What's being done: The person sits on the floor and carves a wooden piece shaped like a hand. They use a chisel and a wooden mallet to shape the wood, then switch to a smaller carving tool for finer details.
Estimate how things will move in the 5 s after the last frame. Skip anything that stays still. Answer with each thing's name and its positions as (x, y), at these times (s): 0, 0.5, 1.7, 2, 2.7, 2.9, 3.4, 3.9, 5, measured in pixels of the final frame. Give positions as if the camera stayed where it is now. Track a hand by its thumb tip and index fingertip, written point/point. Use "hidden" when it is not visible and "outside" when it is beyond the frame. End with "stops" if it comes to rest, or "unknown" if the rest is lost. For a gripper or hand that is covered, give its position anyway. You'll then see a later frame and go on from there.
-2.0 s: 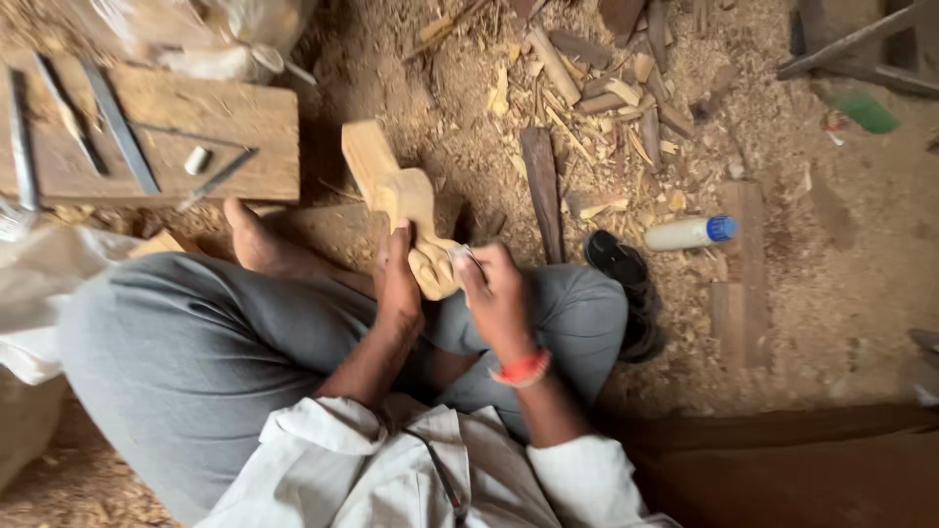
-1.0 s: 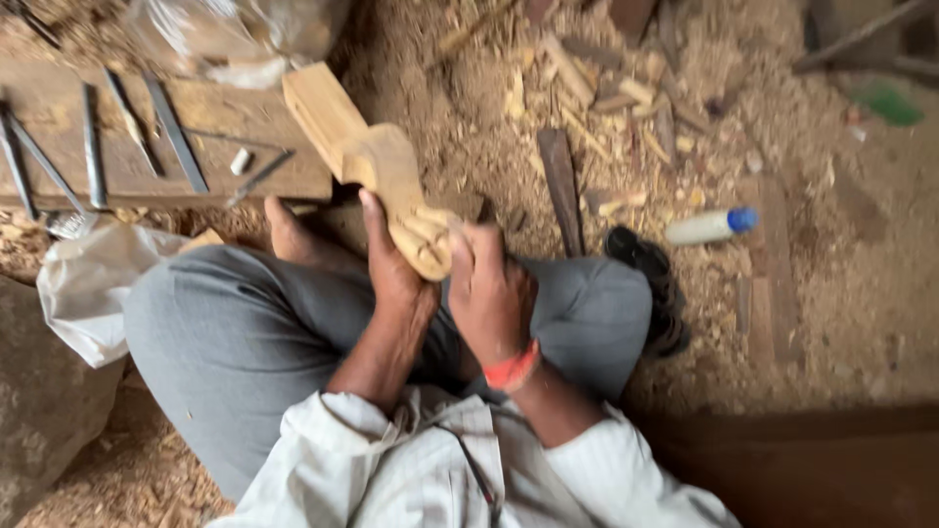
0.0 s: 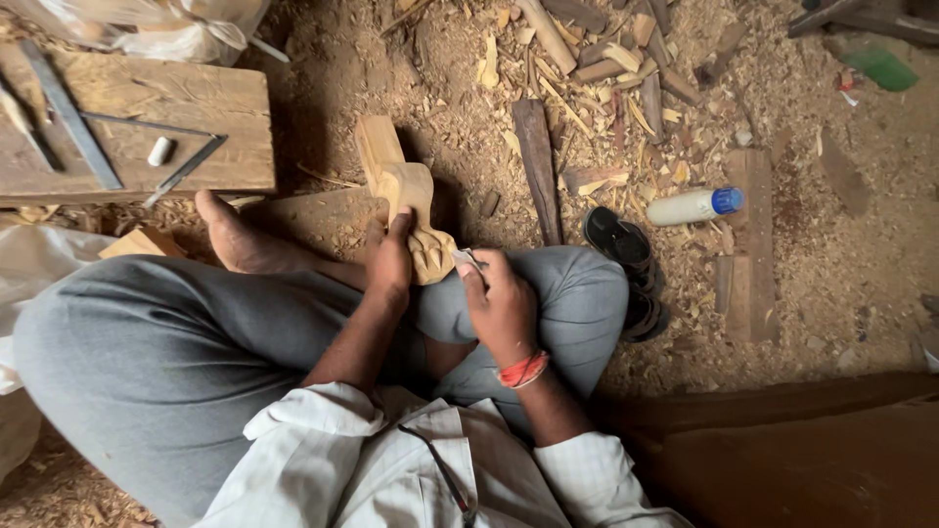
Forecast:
small folded piece of sandpaper: (465, 258) (459, 273) (470, 196) (465, 256) (450, 238) (471, 269) (452, 230) (482, 228) (454, 228)
left hand: (403, 210)/(409, 211) (413, 212)/(396, 203) (407, 219)/(393, 214) (406, 219)/(398, 228) (404, 206)/(390, 223) (406, 204)/(390, 218) (410, 207)/(393, 217) (406, 204)/(390, 214) (408, 207)/(399, 216)
right hand: (465, 269)/(472, 262) (453, 258)/(461, 254) (471, 217)/(476, 206) (464, 267)/(469, 246) (449, 263)/(450, 247) (469, 262)/(471, 248) (458, 245)/(456, 229) (478, 234)/(475, 213) (454, 237)/(457, 218)

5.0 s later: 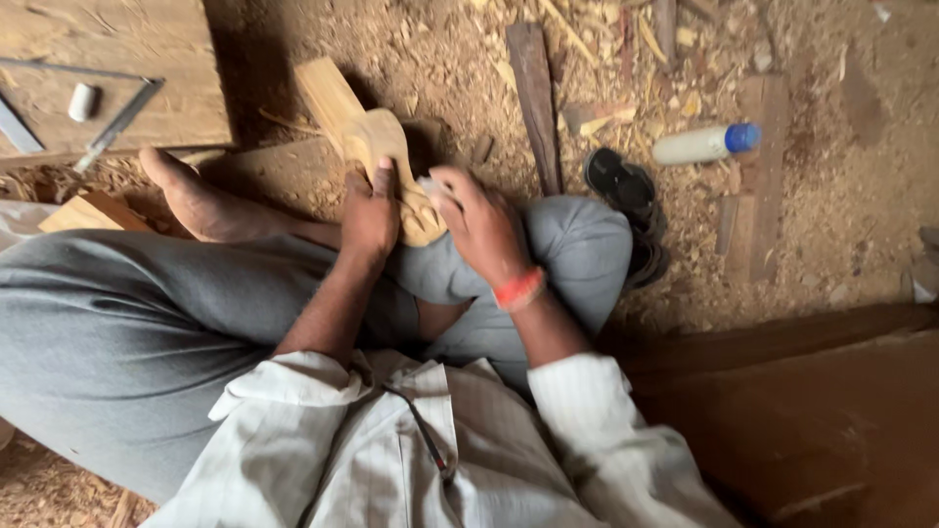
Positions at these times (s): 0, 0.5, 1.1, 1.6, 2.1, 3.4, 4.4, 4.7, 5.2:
small folded piece of sandpaper: (433, 188) (434, 198) (481, 206) (454, 208) (434, 221) hidden hidden hidden hidden
right hand: (433, 198)/(436, 176) (430, 209)/(436, 189) (490, 205)/(485, 194) (456, 224)/(457, 196) (442, 227)/(440, 199) (442, 241)/(431, 218) (445, 231)/(433, 217) (436, 237)/(426, 215) (433, 240)/(422, 215)

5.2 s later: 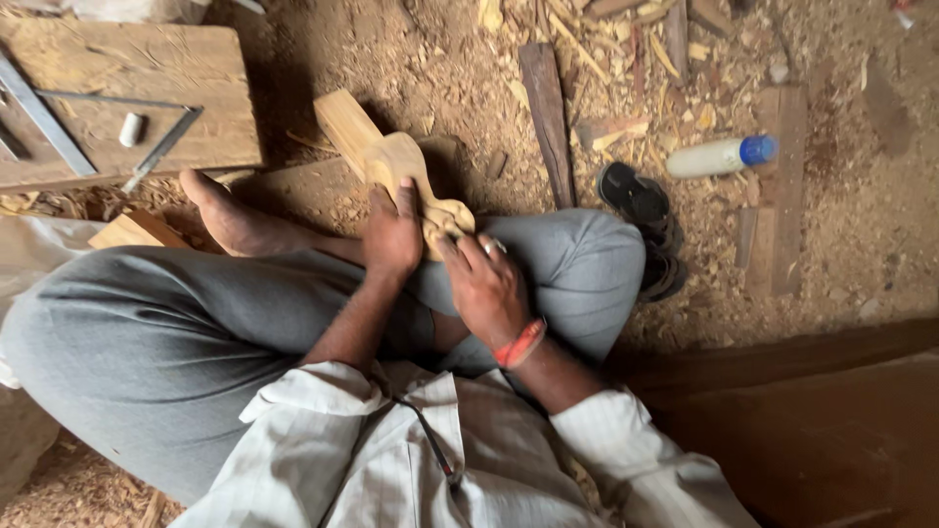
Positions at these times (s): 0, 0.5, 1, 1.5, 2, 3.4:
small folded piece of sandpaper: hidden (481, 230) (448, 228) hidden hidden (443, 242)
right hand: (447, 255)/(436, 231) (485, 231)/(486, 215) (458, 243)/(455, 236) (444, 244)/(436, 232) (443, 246)/(436, 235) (451, 252)/(439, 228)

